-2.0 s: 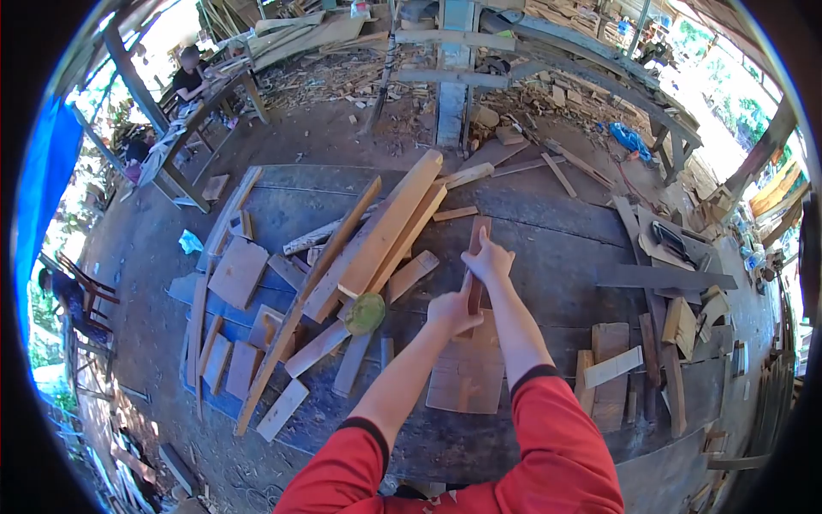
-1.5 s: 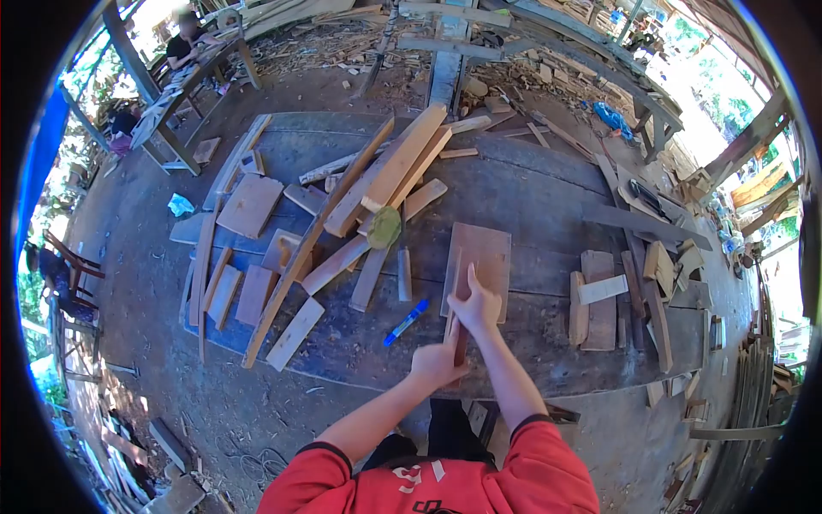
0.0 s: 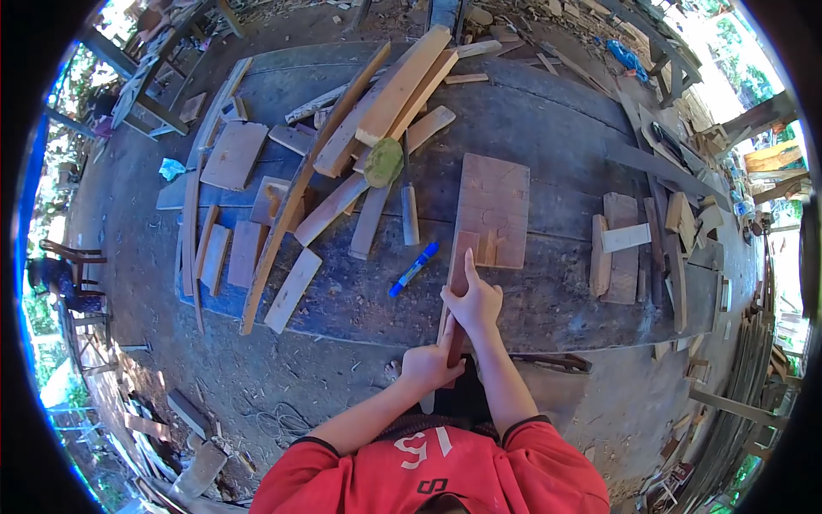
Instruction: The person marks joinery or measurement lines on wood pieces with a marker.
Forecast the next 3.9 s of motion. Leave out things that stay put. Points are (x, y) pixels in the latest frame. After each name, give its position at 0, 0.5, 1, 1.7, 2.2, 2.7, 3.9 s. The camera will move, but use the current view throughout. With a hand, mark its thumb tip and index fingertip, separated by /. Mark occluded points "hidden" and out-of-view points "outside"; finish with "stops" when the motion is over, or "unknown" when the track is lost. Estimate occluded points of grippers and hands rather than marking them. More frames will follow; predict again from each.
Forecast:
long reddish-brown wooden block: (457, 302) (476, 119) (482, 287) (492, 150) (491, 263) (496, 230) (506, 259)
left hand: (461, 362)/(448, 316) (484, 161)/(471, 114) (480, 353)/(471, 301) (500, 201)/(485, 154) (491, 328)/(480, 279) (497, 293)/(488, 248) (504, 325)/(502, 273)
right hand: (446, 291)/(469, 250) (464, 108)/(481, 84) (471, 275)/(497, 237) (482, 143)/(499, 114) (483, 247)/(511, 210) (486, 219)/(510, 183) (493, 249)/(519, 211)

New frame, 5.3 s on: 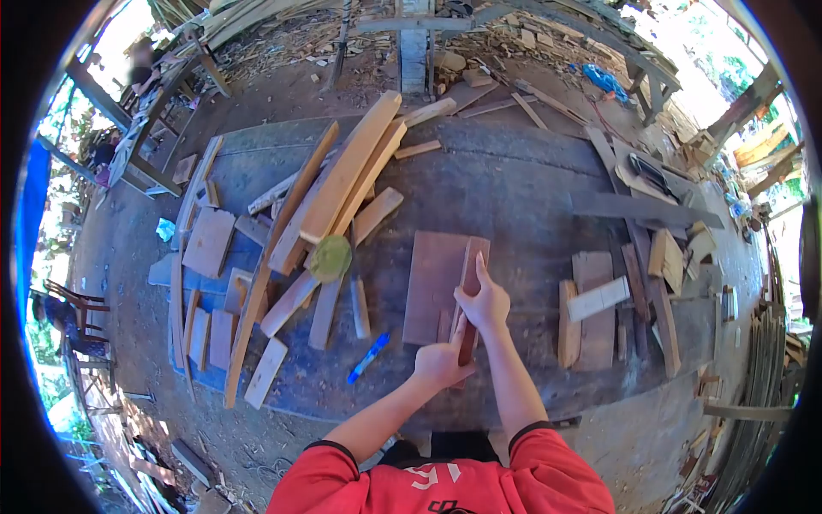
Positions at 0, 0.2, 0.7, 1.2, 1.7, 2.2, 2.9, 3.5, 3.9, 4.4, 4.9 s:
long reddish-brown wooden block: (470, 302) (480, 207) (477, 323) (470, 330) (482, 195) (443, 374) (453, 180) (422, 387) (432, 293) (439, 192) (412, 369)
left hand: (472, 364)/(461, 313) (484, 261)/(471, 213) (472, 385)/(466, 339) (470, 394)/(463, 345) (484, 253)/(475, 204) (448, 433)/(434, 389) (457, 233)/(444, 188) (426, 447)/(414, 401) (439, 358)/(424, 307) (440, 255)/(429, 202) (422, 430)/(404, 381)
right hand: (459, 291)/(480, 253) (469, 200)/(486, 169) (466, 311)/(492, 276) (459, 320)/(485, 284) (472, 186)/(493, 160) (431, 364)/(450, 327) (441, 174)/(458, 145) (410, 378)/(433, 341) (420, 287)/(438, 247) (428, 186)/(447, 154) (400, 358)/(421, 318)

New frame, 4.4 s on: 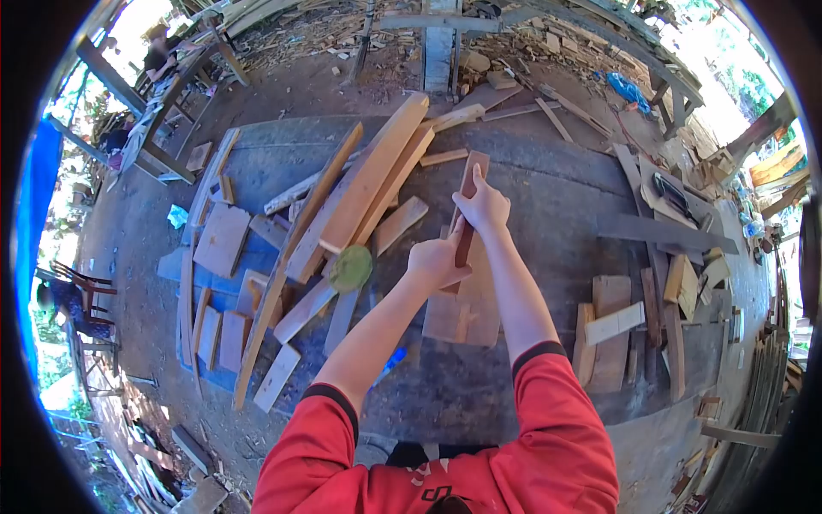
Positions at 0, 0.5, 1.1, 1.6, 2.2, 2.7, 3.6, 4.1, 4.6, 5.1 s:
long reddish-brown wooden block: (467, 208) (430, 388) (458, 182) (444, 358) (466, 241) (471, 243) (476, 212) (474, 305) (478, 320) (505, 195)
left hand: (465, 274)/(457, 218) (434, 446)/(421, 399) (460, 233)/(448, 183) (446, 418)/(436, 369) (470, 303)/(459, 253) (467, 318)/(460, 258) (489, 268)/(473, 219) (471, 372)/(465, 319) (479, 382)/(469, 333) (501, 263)/(495, 208)
right hand: (456, 200)/(477, 167) (418, 376)/(442, 338) (446, 173)/(466, 146) (436, 336)/(461, 302) (454, 231)/(473, 197) (460, 231)/(486, 193) (465, 204)/(479, 171) (463, 291)/(488, 252) (466, 309)/(488, 273) (494, 184)/(518, 156)

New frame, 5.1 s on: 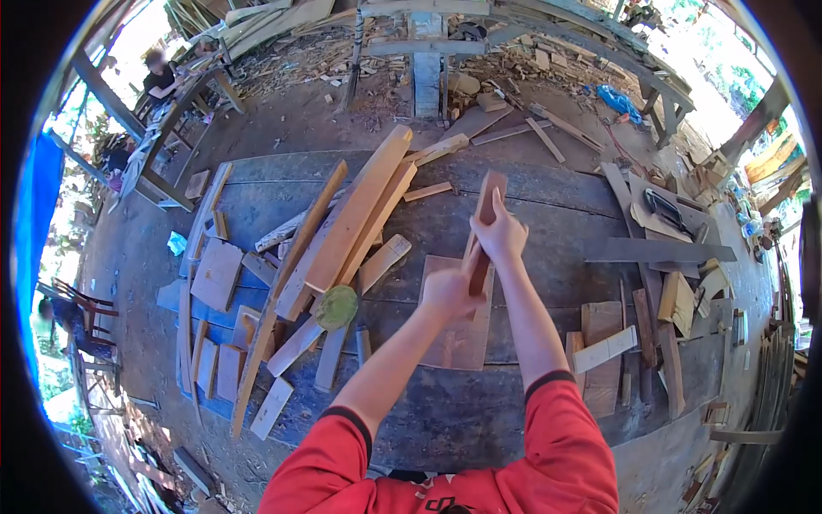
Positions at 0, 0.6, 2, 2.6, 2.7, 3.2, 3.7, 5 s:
long reddish-brown wooden block: (484, 231) (457, 415) (475, 370) (482, 237) (474, 299) (451, 393) (464, 215) (443, 347)
left hand: (481, 300)/(474, 245) (456, 469)/(449, 428) (476, 429)/(466, 382) (490, 307)/(476, 251) (482, 366)/(468, 312) (456, 450)/(444, 407) (470, 269)/(455, 222) (440, 400)/(403, 355)
right hand: (473, 220)/(497, 189) (446, 403)/(472, 371) (465, 360)/(489, 324) (470, 229)/(490, 191) (461, 287)/(481, 245) (440, 383)/(463, 347) (453, 208)/(471, 178) (445, 377)/(482, 361)

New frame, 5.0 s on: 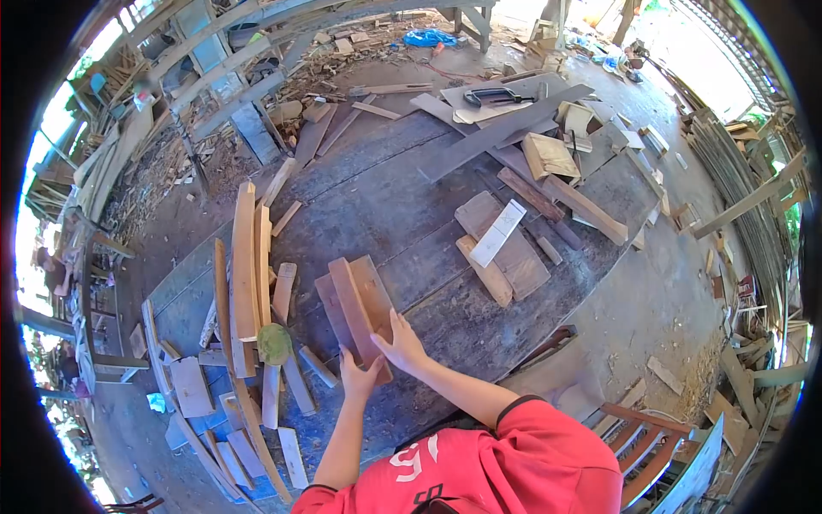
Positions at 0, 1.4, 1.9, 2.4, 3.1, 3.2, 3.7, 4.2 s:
long reddish-brown wooden block: (358, 319) (368, 393) (299, 254) (366, 375) (311, 244) (308, 233) (374, 379) (342, 284)
left hand: (385, 359)/(339, 345) (404, 434)/(363, 411) (323, 296)/(291, 267) (397, 419)/(363, 390) (335, 282)/(304, 256) (331, 273)/(302, 245) (413, 421)/(375, 394) (373, 333)/(341, 296)
right hand: (374, 338)/(397, 309) (348, 376)/(340, 338) (283, 240)/(283, 207) (347, 349)/(345, 311) (295, 230)/(295, 200) (291, 217)/(293, 187) (354, 358)/(349, 326) (325, 268)/(324, 236)

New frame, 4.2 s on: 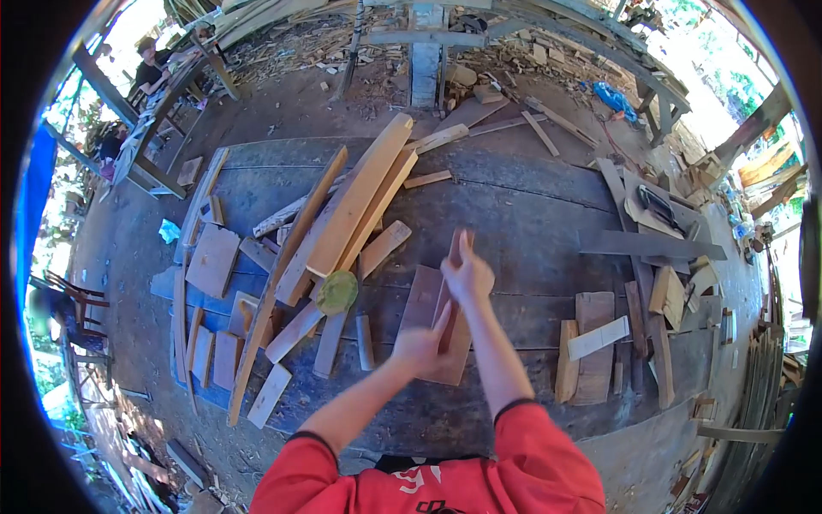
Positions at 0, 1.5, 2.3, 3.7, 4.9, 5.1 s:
long reddish-brown wooden block: (452, 290) (472, 235) (445, 390) (465, 356) (439, 376) (462, 286)
left hand: (447, 355)/(444, 302) (470, 294)/(460, 240) (436, 451)/(437, 407) (458, 415)/(459, 370) (433, 436)/(431, 392) (457, 352)/(455, 301)
right hand: (445, 261)/(465, 231) (468, 209)/(486, 183) (440, 365)/(463, 333) (460, 327)/(483, 295) (432, 351)/(456, 318) (456, 260)/(476, 229)

